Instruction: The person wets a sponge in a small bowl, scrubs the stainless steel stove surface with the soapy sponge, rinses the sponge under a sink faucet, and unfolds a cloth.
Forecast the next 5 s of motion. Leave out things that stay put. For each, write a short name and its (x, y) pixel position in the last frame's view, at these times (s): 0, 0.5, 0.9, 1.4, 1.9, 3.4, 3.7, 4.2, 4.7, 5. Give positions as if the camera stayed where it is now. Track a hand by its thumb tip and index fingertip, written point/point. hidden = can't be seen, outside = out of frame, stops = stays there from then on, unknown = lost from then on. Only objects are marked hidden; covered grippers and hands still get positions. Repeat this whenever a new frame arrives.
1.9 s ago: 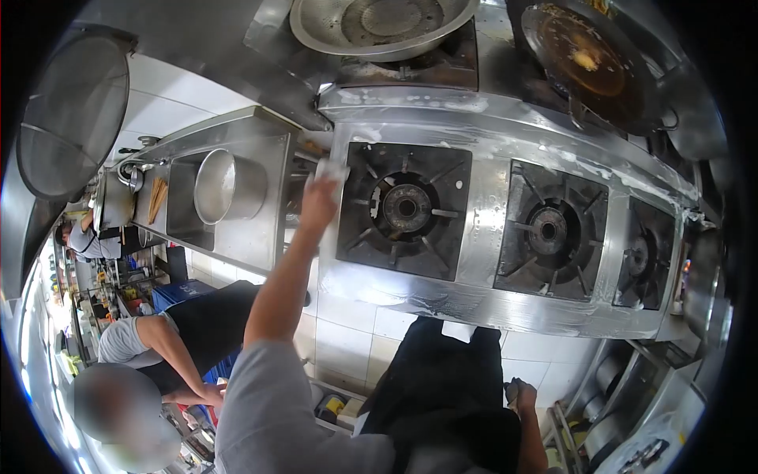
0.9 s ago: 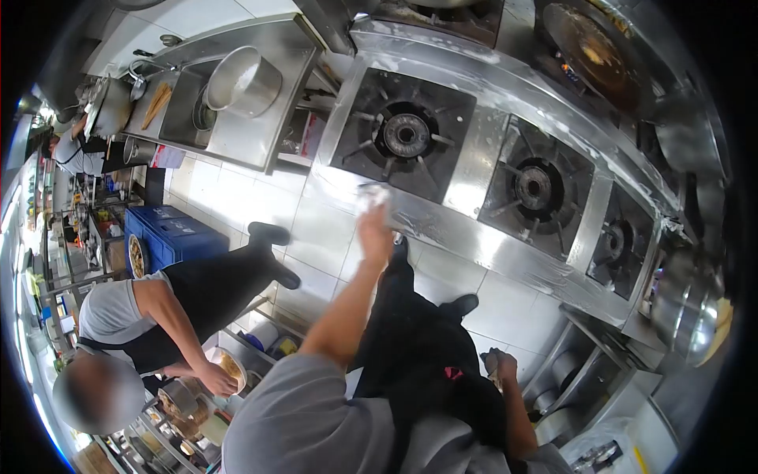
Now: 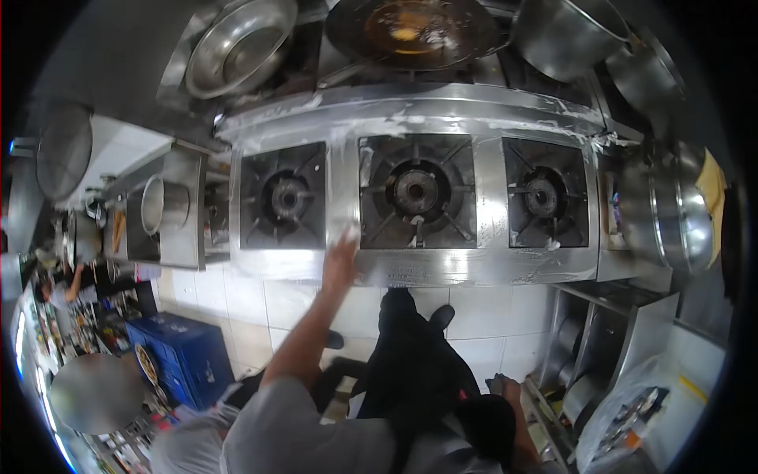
soapy sponge: (349, 233) (442, 126) (347, 132) (504, 198) (502, 189) (501, 172) (500, 252) (496, 266) (383, 92) (513, 95)
brown cloth: (496, 386) (469, 371) (460, 379) (455, 378) (443, 391) (458, 423) (459, 413) (450, 421) (444, 412) (447, 387)
left hand: (346, 245)/(355, 226) (433, 136)/(449, 128) (347, 144)/(364, 129) (497, 200)/(507, 195) (500, 195)/(512, 187) (501, 193)/(502, 187) (488, 270)/(504, 258) (489, 273)/(501, 263) (389, 107)/(394, 85) (508, 115)/(521, 99)
right hand: (498, 378)/(497, 372) (480, 359)/(474, 358) (473, 366)/(468, 368) (469, 368)/(466, 371) (446, 384)/(451, 380) (462, 412)/(465, 410) (465, 400)/(467, 402) (462, 411)/(459, 409) (455, 408)/(452, 408) (458, 381)/(456, 382)

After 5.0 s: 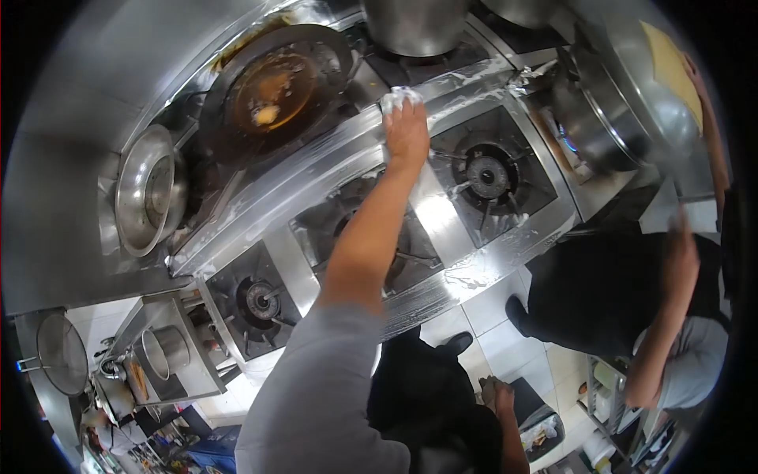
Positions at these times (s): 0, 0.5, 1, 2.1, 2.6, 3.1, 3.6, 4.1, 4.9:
soapy sponge: (400, 101) (244, 225) (252, 219) (494, 72) (507, 73) (507, 86) (477, 91) (292, 187) (375, 161)
brown cloth: (488, 391) (482, 388) (488, 380) (486, 368) (484, 368) (489, 371) (498, 374) (485, 382) (494, 385)
left hand: (407, 124)/(410, 100) (256, 220)/(240, 217) (272, 200)/(270, 194) (486, 97)/(496, 78) (489, 95)/(496, 90) (499, 101)/(499, 98) (465, 112)/(469, 106) (294, 202)/(300, 195) (371, 174)/(375, 153)
right hand: (495, 381)/(494, 383) (487, 378)/(484, 375) (497, 367)/(494, 368) (492, 356)/(489, 355) (492, 355)/(486, 357) (497, 361)/(491, 360) (509, 365)/(502, 360) (492, 371)/(486, 370) (493, 374)/(497, 376)

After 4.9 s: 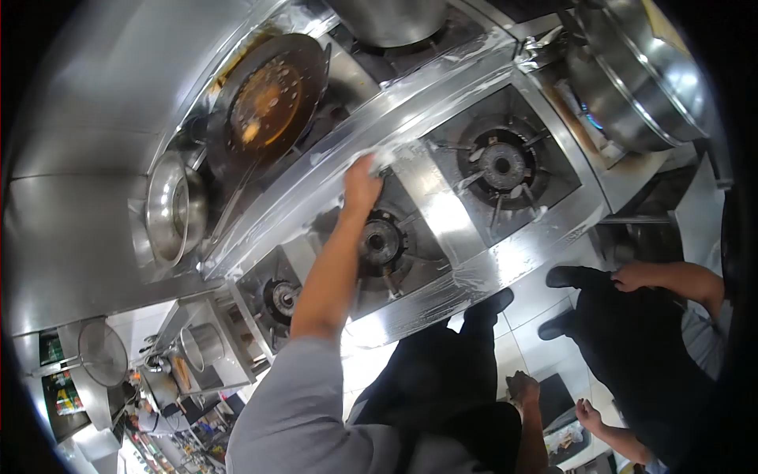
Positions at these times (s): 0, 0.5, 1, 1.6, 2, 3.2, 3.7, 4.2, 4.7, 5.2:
soapy sponge: (374, 161) (398, 143) (460, 105) (554, 113) (599, 209) (357, 326) (369, 328) (218, 377) (179, 355) (317, 329)
brown cloth: (514, 387) (524, 386) (528, 383) (534, 385) (529, 389) (479, 452) (479, 453) (440, 464) (414, 466) (434, 454)
left hand: (371, 175)/(373, 153) (398, 155)/(411, 137) (458, 112)/(472, 99) (565, 130)/(565, 125) (593, 228)/(606, 222) (380, 331)/(362, 318) (384, 345)/(381, 330) (228, 385)/(219, 377) (179, 355)/(171, 349) (324, 340)/(326, 330)
right hand: (513, 376)/(518, 378) (532, 372)/(526, 370) (532, 376)/(530, 369) (545, 372)/(539, 369) (535, 381)/(534, 377) (487, 444)/(482, 442) (489, 446)/(489, 441) (443, 460)/(445, 451) (416, 461)/(418, 453) (439, 448)/(439, 440)

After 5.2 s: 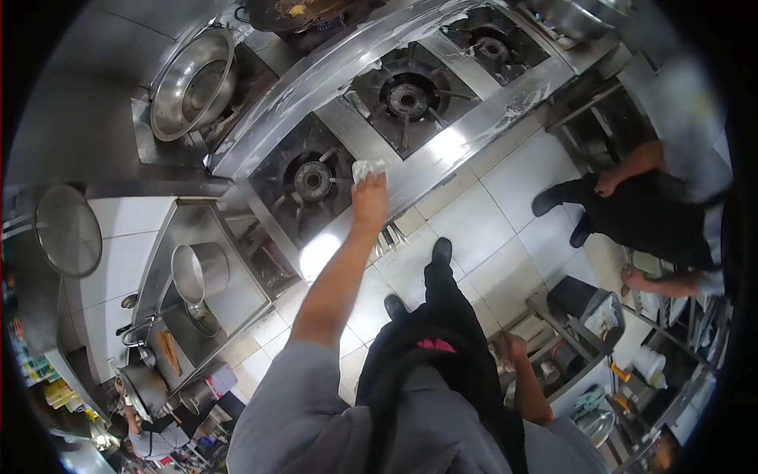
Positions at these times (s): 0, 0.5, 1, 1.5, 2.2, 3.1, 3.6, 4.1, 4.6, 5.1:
soapy sponge: (368, 171) (358, 142) (379, 160) (378, 152) (344, 109) (251, 157) (237, 179) (177, 249) (201, 257) (204, 264)
brown cloth: (502, 347) (519, 287) (517, 323) (500, 300) (500, 317) (498, 311) (486, 297) (479, 312) (461, 358) (448, 376)
left hand: (377, 183)/(380, 168) (373, 158)/(372, 144) (387, 174)/(389, 160) (386, 159)/(386, 150) (349, 117)/(351, 113) (257, 164)/(260, 152) (241, 187)/(243, 174) (182, 256)/(169, 241) (202, 265)/(200, 255) (204, 259)/(206, 254)
right hand: (506, 336)/(501, 329) (524, 272)/(521, 275) (518, 305)/(514, 308) (504, 286)/(497, 286) (503, 303)/(500, 305) (498, 301)/(496, 303) (489, 284)/(484, 282) (482, 302)/(480, 296) (466, 352)/(466, 347) (456, 364)/(458, 363)

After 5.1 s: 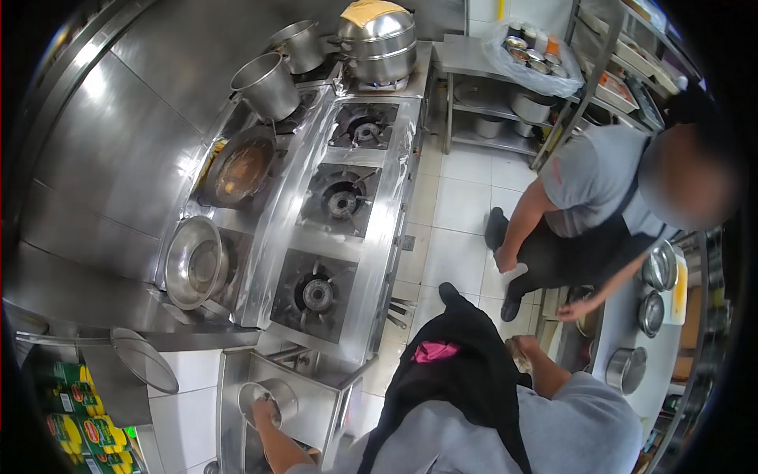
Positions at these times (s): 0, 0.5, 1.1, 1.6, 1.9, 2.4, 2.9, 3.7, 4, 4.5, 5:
soapy sponge: (268, 402) (264, 396) (250, 409) (254, 402) (250, 402) (254, 407) (248, 311) (263, 306) (292, 209) (302, 174) (312, 147)
brown cloth: (516, 352) (494, 320) (494, 311) (503, 272) (506, 240) (494, 258) (497, 262) (481, 219) (493, 228) (505, 229) (502, 239)
left hand: (266, 396)/(266, 394) (270, 396)/(264, 392) (250, 403)/(247, 400) (255, 393)/(251, 397) (247, 390)/(247, 403) (250, 406)/(252, 404) (248, 315)/(245, 306) (265, 305)/(263, 300) (293, 212)/(292, 214) (305, 174)/(304, 175) (319, 146)/(317, 149)
right hand: (513, 339)/(515, 338) (487, 311)/(488, 309) (484, 301)/(481, 305) (493, 257)/(493, 266) (494, 227)/(496, 236) (483, 259)/(483, 261) (488, 258)/(488, 258) (473, 211)/(471, 217) (483, 222)/(484, 226) (500, 219)/(500, 225) (498, 231)/(494, 233)

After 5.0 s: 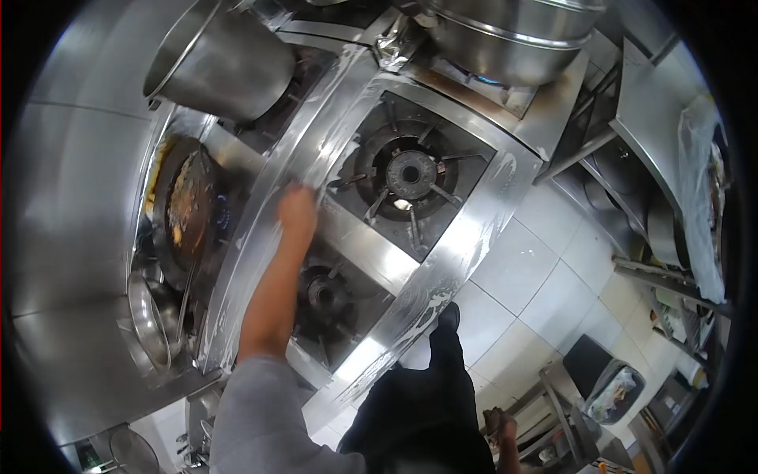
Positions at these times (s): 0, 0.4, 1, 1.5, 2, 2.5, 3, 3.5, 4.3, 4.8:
soapy sponge: (297, 188) (367, 89) (244, 354) (208, 451) (216, 438) (223, 427) (230, 416) (218, 424) (217, 427) (202, 437)
brown cloth: (493, 423) (490, 426) (479, 421) (467, 416) (484, 437) (299, 390) (193, 346) (188, 359) (185, 373) (362, 434)
long-handled wire skimmer: (192, 270) (192, 270) (192, 270) (192, 270) (192, 270) (192, 270) (189, 272) (187, 278) (182, 284) (186, 279)
left hand: (310, 190)/(308, 189) (372, 96)/(367, 97) (245, 364)/(246, 352) (211, 449)/(204, 443) (203, 368)/(209, 375) (210, 436)/(210, 433) (231, 417)/(229, 414) (222, 428)/(220, 422) (215, 429)/(216, 423) (200, 437)/(200, 432)
right hand: (498, 411)/(495, 404) (496, 416)/(494, 408) (498, 395)/(492, 398) (458, 404)/(464, 406) (482, 420)/(476, 426) (277, 369)/(275, 371) (171, 328)/(175, 334) (167, 341)/(170, 345) (157, 352)/(166, 356) (352, 413)/(350, 416)

